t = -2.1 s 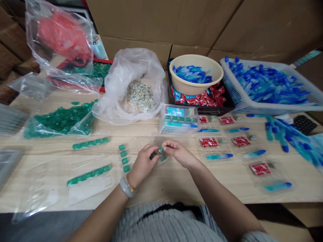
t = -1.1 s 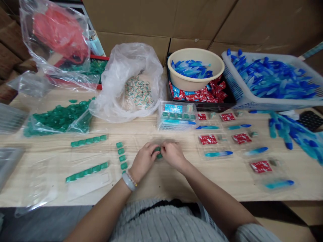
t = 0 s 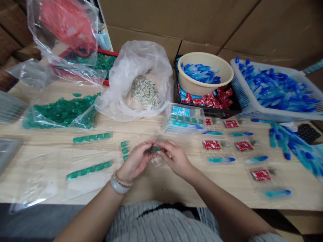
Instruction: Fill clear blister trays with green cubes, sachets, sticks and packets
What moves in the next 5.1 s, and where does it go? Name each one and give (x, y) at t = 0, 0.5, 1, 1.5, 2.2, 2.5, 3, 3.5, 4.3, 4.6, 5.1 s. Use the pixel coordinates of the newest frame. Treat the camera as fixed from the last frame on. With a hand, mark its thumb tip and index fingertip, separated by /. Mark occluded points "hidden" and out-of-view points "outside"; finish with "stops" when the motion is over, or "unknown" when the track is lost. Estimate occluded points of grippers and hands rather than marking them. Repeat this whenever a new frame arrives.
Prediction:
left hand: (152, 145)/(154, 143) (159, 153)/(160, 151) (158, 150)/(157, 151) (154, 143)/(157, 146) (154, 150)/(158, 143) (149, 148)/(150, 142) (153, 146)/(154, 141) (152, 139)/(155, 139) (95, 103)/(98, 103) (81, 92)/(79, 93) (86, 95)/(85, 96)
right hand: (160, 151)/(156, 146) (159, 151)/(164, 152) (163, 151)/(164, 151) (163, 142)/(162, 147) (160, 145)/(158, 144) (156, 149)/(158, 144) (153, 147)/(150, 146) (160, 138)/(159, 141) (153, 143)/(153, 143) (154, 144)/(151, 145) (150, 140)/(152, 138)

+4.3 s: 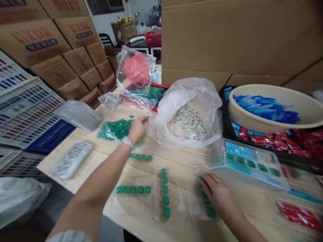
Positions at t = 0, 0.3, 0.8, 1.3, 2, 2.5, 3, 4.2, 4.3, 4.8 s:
clear blister tray for green cubes: (202, 199) (201, 196) (202, 193) (209, 202) (209, 202) (209, 202) (209, 202) (209, 202) (209, 202) (212, 197)
left hand: (149, 126)/(150, 126) (137, 114)/(135, 115) (141, 117)/(139, 118) (141, 113)/(142, 114) (148, 131)/(150, 132) (185, 166)/(182, 162) (197, 177)/(192, 178) (177, 186)/(181, 180) (172, 186)/(175, 177) (177, 190)/(175, 181)
right hand: (202, 181)/(199, 179) (201, 182)/(196, 181) (198, 176)/(199, 174) (148, 119)/(145, 114) (154, 135)/(153, 133) (188, 171)/(187, 177) (197, 181)/(198, 187) (201, 175)/(196, 173) (203, 177)/(197, 174) (204, 179)/(199, 178)

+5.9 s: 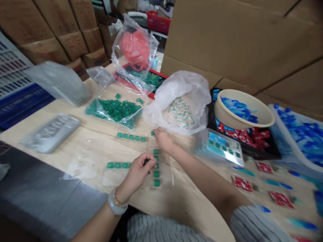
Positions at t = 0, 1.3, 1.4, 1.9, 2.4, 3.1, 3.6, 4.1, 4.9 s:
green cube: (153, 133) (77, 139) (76, 139) (93, 141) (93, 141) (92, 146) (92, 147) (84, 142) (84, 142)
green cube: hidden (71, 159) (73, 159) (74, 158) (90, 156) (68, 162) (72, 160) (84, 147) (85, 153)
left hand: (155, 159)/(154, 163) (66, 158)/(72, 158) (68, 158)/(74, 158) (70, 156)/(79, 155) (84, 155)/(91, 157) (73, 160)/(73, 153) (78, 158)/(78, 153) (84, 151)/(88, 146) (78, 155)/(81, 155)
right hand: (157, 135)/(154, 134) (75, 142)/(78, 140) (74, 142)/(77, 140) (88, 150)/(85, 142) (91, 159)/(95, 157) (90, 148)/(93, 147) (93, 149)/(93, 147) (80, 148)/(89, 146) (88, 153)/(88, 151)

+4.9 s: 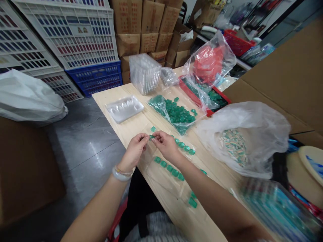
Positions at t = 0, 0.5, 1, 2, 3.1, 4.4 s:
green cube: (151, 137) (146, 132) (150, 131) stops
green cube: hidden (141, 136) (148, 137) (143, 135) (145, 131) (146, 135)
left hand: (149, 137)/(148, 137) (145, 138)/(143, 131) (149, 139)/(148, 133) (140, 138)/(144, 130) (145, 134)/(147, 133) (142, 136)/(146, 135)
right hand: (153, 139)/(152, 137) (147, 135)/(147, 133) (155, 139)/(152, 135) (145, 134)/(147, 134) (148, 133)/(146, 133) (150, 138)/(148, 134)

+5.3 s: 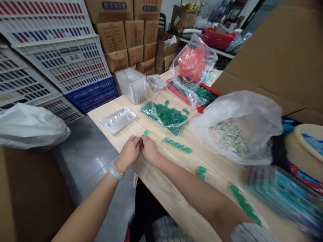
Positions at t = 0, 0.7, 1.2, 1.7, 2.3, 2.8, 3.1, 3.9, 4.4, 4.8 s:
green cube: (140, 142) (150, 142) stops
green cube: (186, 111) (185, 109) (187, 103) (187, 118) (187, 136) (188, 142) (185, 144) hidden hidden hidden
green cube: (167, 102) (169, 100) (174, 105) (176, 121) (178, 139) (181, 144) (172, 143) (134, 150) (150, 145) (191, 123)
left hand: (139, 143)/(143, 141) (172, 105)/(173, 103) (178, 100)/(179, 99) (186, 119)/(185, 120) (184, 140)/(186, 139) (188, 146)/(190, 146) (184, 147)/(182, 145) (137, 150)/(137, 145) (151, 147)/(153, 138) (189, 124)/(195, 116)
right hand: (143, 145)/(139, 142) (187, 107)/(185, 106) (187, 107)/(184, 105) (187, 118)/(187, 116) (190, 141)/(186, 135) (191, 147)/(189, 142) (189, 151)/(184, 142) (144, 149)/(145, 150) (155, 146)/(147, 143) (194, 126)/(191, 124)

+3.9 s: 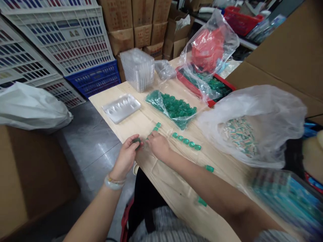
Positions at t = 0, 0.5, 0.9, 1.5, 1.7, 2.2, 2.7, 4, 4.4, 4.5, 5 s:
clear blister tray for green cubes: (244, 205) (244, 205) (244, 205) (244, 205) (244, 205) (244, 205) (244, 205) (244, 205) outside outside outside
clear blister tray for green cubes: (172, 173) (172, 173) (172, 173) (172, 173) (172, 173) (172, 173) (172, 167) (246, 224) (258, 211) stops
clear blister tray for green cubes: (150, 139) (150, 139) (150, 139) (150, 139) (150, 139) (150, 139) (154, 133) hidden hidden outside outside
green cube: (136, 141) (155, 138) (207, 116) hidden hidden hidden hidden hidden hidden hidden hidden
left hand: (141, 142)/(140, 136) (156, 140)/(158, 130) (201, 117)/(209, 109) (202, 102)/(201, 97) (203, 169)/(202, 160) (148, 149)/(148, 143) (153, 148)/(153, 142) unknown
right hand: (147, 141)/(148, 141) (160, 138)/(152, 135) (206, 120)/(202, 117) (225, 158)/(223, 151) (198, 165)/(204, 152) (174, 189)/(173, 178) (194, 176)/(192, 170) outside outside outside outside

